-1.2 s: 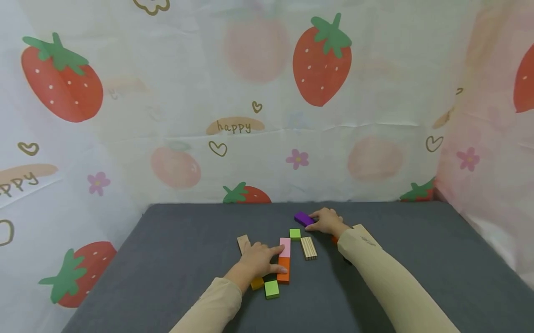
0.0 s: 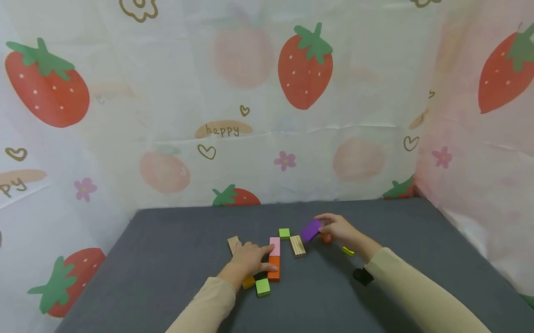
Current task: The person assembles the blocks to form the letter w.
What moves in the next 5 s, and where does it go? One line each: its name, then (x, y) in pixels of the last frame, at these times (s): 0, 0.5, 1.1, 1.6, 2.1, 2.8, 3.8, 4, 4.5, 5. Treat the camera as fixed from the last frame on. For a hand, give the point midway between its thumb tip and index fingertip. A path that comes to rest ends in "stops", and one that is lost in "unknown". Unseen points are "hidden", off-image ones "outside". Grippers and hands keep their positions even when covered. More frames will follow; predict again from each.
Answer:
purple rectangular block: (312, 230) (312, 260) (308, 270) (306, 267) stops
small yellow square block: (348, 251) (348, 251) (348, 251) (348, 251) (348, 251) (351, 246) (342, 254) (337, 260) (326, 277) (324, 278)
left hand: (272, 252) (272, 251) (273, 251) (273, 251) (273, 252) (285, 248) (302, 250) stops
right hand: (310, 220) (305, 244) (303, 263) (301, 260) (301, 259) (336, 240) (332, 250) (329, 257) (319, 270) (316, 270)

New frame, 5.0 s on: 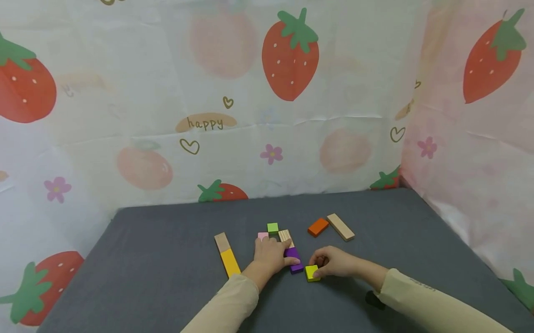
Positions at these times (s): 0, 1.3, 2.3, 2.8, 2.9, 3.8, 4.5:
long plain wooden block: (340, 227) (340, 227) (340, 226) (343, 221) (343, 221) (330, 248) (321, 249)
right hand: (305, 265) (322, 223) (337, 226) (340, 219) (339, 215) (323, 234) (314, 237)

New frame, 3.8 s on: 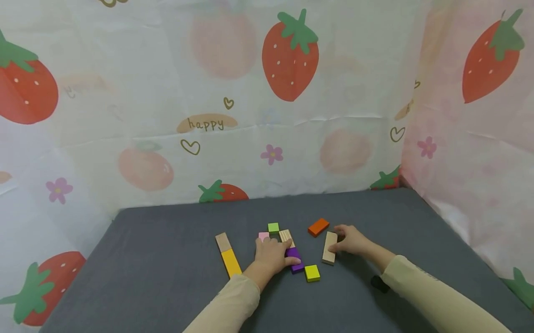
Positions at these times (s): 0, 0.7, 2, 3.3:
right hand: (323, 234) (314, 237) (312, 219) (316, 218)

